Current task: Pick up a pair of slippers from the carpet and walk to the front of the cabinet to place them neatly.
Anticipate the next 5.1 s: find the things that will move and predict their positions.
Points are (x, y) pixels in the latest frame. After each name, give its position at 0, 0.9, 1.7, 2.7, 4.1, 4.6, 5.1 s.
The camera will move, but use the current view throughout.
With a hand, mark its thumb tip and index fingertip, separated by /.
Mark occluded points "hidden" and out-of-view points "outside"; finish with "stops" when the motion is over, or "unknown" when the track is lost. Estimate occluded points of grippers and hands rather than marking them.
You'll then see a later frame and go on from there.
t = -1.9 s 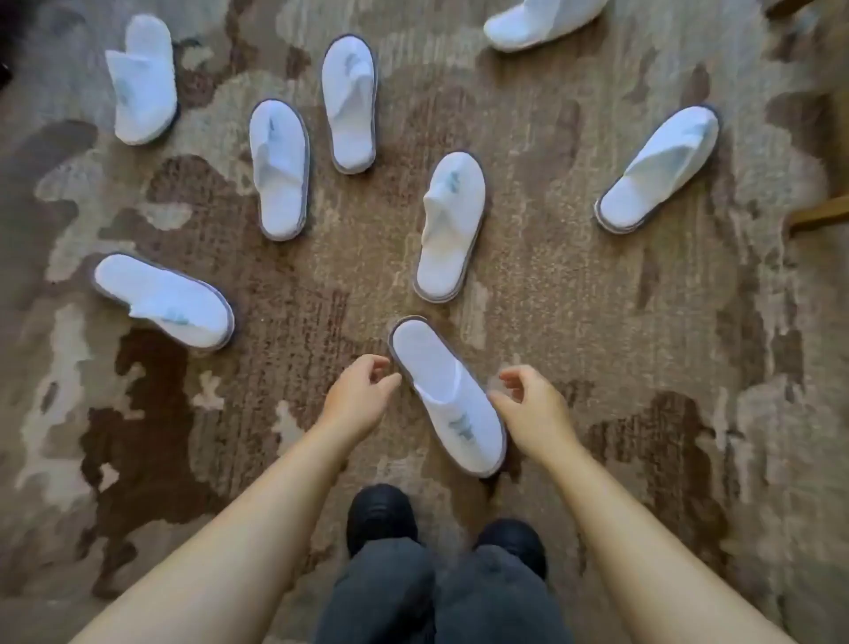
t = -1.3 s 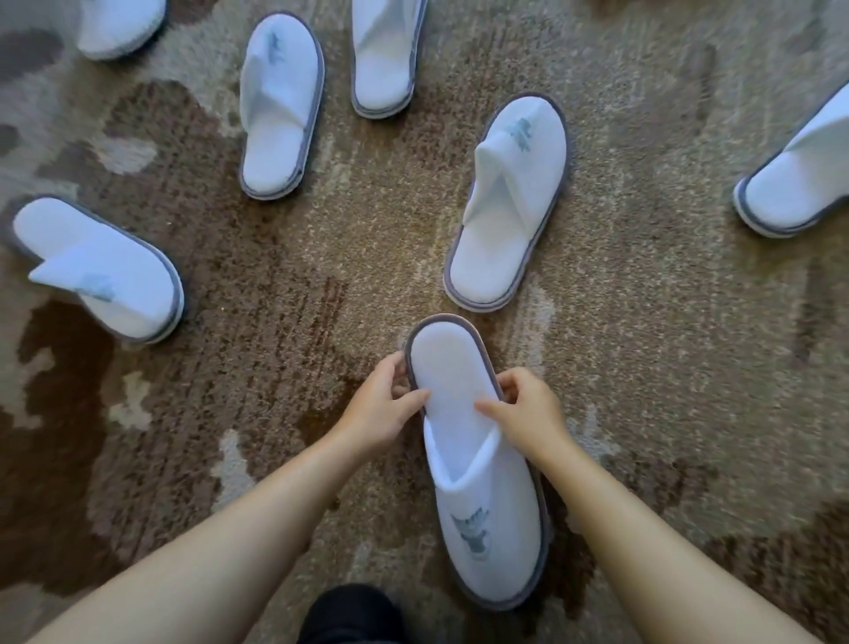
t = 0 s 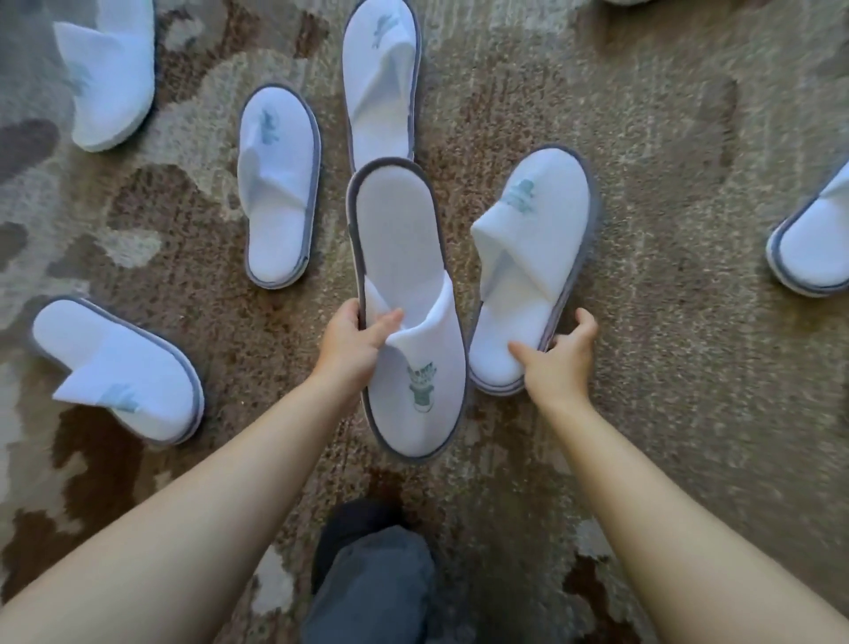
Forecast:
white slipper with gray trim: (406, 308) hidden hidden hidden outside outside outside
white slipper with gray trim: (531, 270) hidden hidden hidden hidden hidden outside

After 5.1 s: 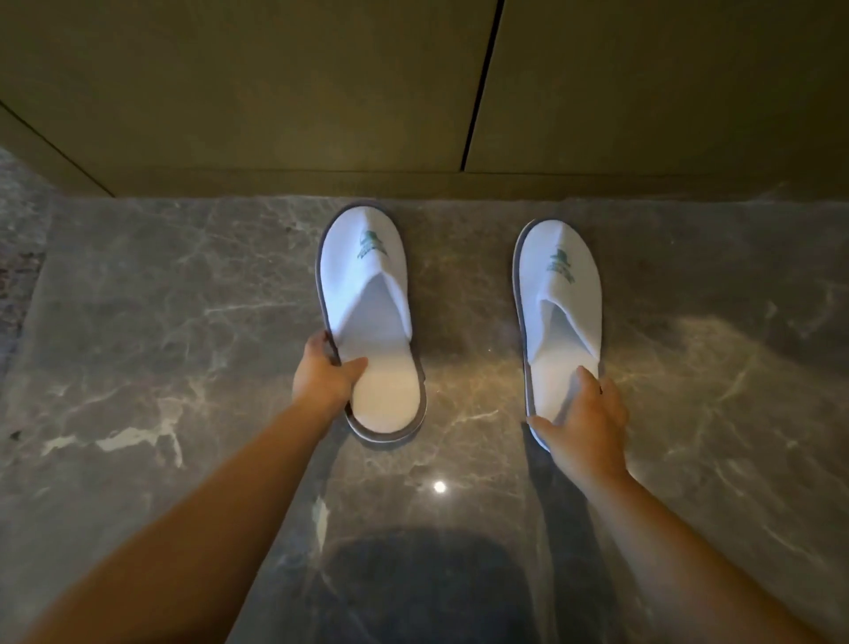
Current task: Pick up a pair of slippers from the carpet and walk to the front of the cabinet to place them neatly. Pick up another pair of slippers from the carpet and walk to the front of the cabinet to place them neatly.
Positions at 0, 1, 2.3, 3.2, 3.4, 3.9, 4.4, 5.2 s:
white slipper with gray trim: (370, 323) (343, 294) (270, 251) stops
white slipper with gray trim: (560, 332) (475, 297) (463, 318) stops
left hand: (368, 356)/(333, 331) (381, 420)/(378, 330) (299, 415)/(288, 337) unknown
right hand: (527, 416)/(573, 378) (453, 394)/(501, 339) (449, 353)/(459, 341) unknown

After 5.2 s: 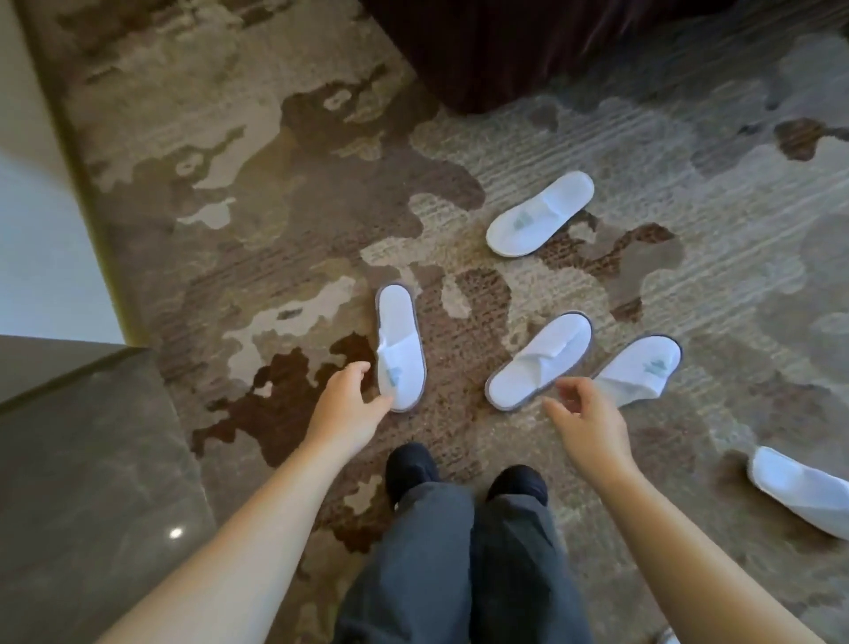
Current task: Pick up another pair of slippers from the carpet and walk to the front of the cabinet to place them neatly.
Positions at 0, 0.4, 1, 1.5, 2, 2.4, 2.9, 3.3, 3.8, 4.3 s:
white slipper with gray trim: (399, 347) (399, 347) (441, 326) (491, 328) (516, 302) outside hidden hidden hidden hidden
white slipper with gray trim: (539, 360) (539, 360) (539, 360) (536, 366) (575, 343) outside hidden hidden hidden hidden
left hand: (389, 384)/(365, 354) (404, 358)/(368, 344) (439, 334)/(425, 326) (489, 335)/(480, 322) (508, 315)/(494, 299) outside unknown
right hand: (543, 389)/(551, 374) (469, 345)/(480, 328) (523, 338)/(542, 317) (549, 344)/(589, 348) (575, 328)/(600, 327) outside unknown

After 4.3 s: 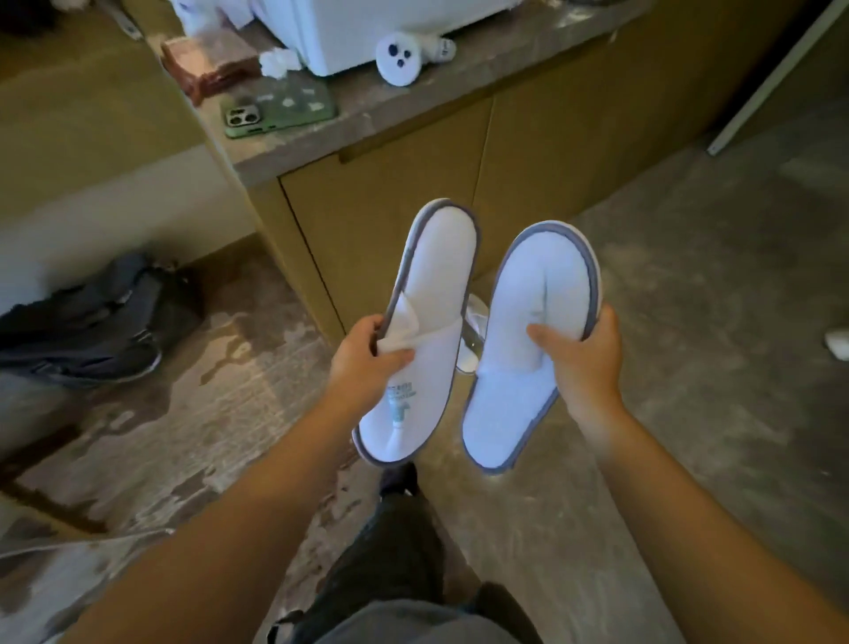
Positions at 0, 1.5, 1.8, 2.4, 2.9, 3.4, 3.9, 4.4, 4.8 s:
white slipper with gray trim: (418, 332) (610, 182) (586, 228) (554, 274) (558, 277) (534, 283) (523, 293) (520, 293) (512, 296)
white slipper with gray trim: (529, 345) (660, 169) (622, 225) (585, 285) stops
left hand: (411, 345)/(394, 321) (607, 181)/(596, 181) (584, 229)/(577, 226) (553, 272)/(545, 269) (552, 272)/(550, 266) (523, 293)/(503, 284) (509, 328)/(484, 320) stops
right hand: (526, 321)/(571, 301) (655, 153)/(666, 145) (619, 212)/(629, 205) (585, 268)/(597, 262) (570, 259)/(568, 252) (555, 286)/(557, 285) (531, 304)/(531, 286) (525, 321)/(527, 292) (519, 326)/(521, 297)

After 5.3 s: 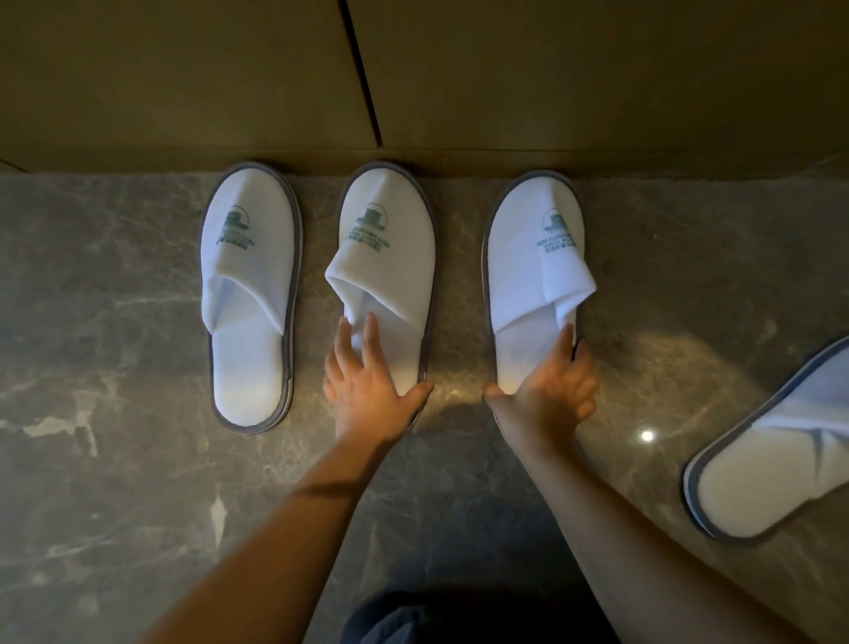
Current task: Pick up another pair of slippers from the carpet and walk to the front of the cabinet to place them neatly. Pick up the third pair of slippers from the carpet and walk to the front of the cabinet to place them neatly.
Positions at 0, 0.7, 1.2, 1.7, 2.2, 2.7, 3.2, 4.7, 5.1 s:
white slipper with gray trim: (780, 445) (780, 445) (823, 420) (703, 321) (683, 305) (682, 307) hidden hidden hidden
left hand: (431, 377)/(368, 308) (500, 392)/(447, 306) (553, 444)/(554, 346) (569, 436)/(561, 341) stops
right hand: (484, 380)/(563, 319) (542, 378)/(618, 335) (672, 442)/(787, 447) (633, 414)/(688, 351) (629, 410)/(665, 350) (622, 408)/(658, 354) unknown

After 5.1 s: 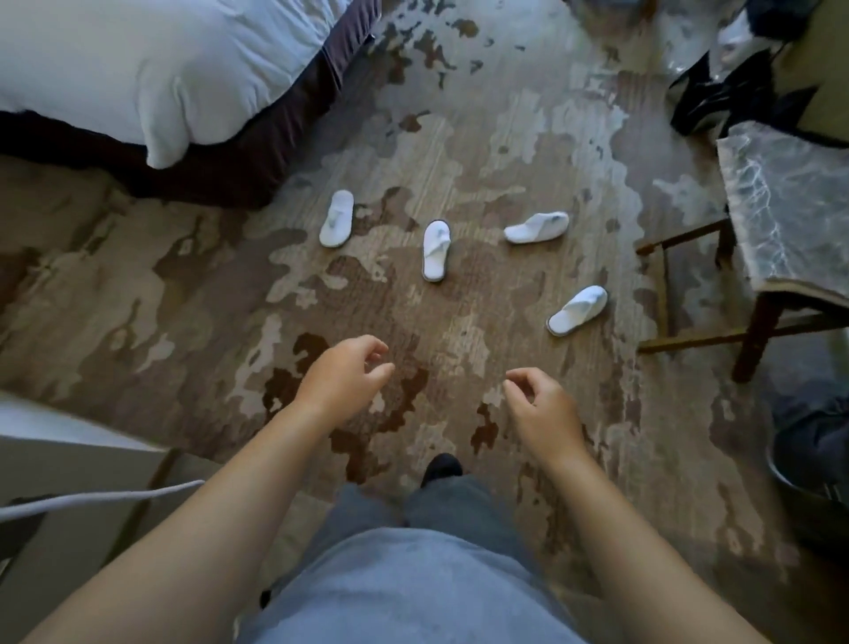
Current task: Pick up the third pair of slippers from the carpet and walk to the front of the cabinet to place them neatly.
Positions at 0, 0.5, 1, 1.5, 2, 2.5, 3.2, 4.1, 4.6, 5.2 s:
white slipper with gray trim: (435, 250) (435, 250) (435, 250) (436, 250) (441, 237) (507, 241) (540, 278) (636, 130) (781, 139) outside
white slipper with gray trim: (577, 309) (577, 309) (577, 309) (577, 309) (577, 309) (577, 309) (582, 312) (688, 164) (814, 214) outside
left hand: (392, 359)/(388, 345) (353, 201)/(349, 201) (392, 181)/(389, 182) (410, 259)/(406, 256) (433, 254)/(427, 252) (496, 256)/(495, 251) (528, 287)/(525, 282) (618, 139)/(615, 132) (736, 148)/(743, 135) (651, 589)/(669, 609)
right hand: (504, 375)/(499, 369) (433, 158)/(434, 160) (441, 193)/(449, 193) (432, 266)/(449, 261) (444, 251)/(446, 252) (518, 261)/(524, 264) (549, 322)/(569, 333) (677, 185)/(684, 188) (757, 227)/(757, 237) outside

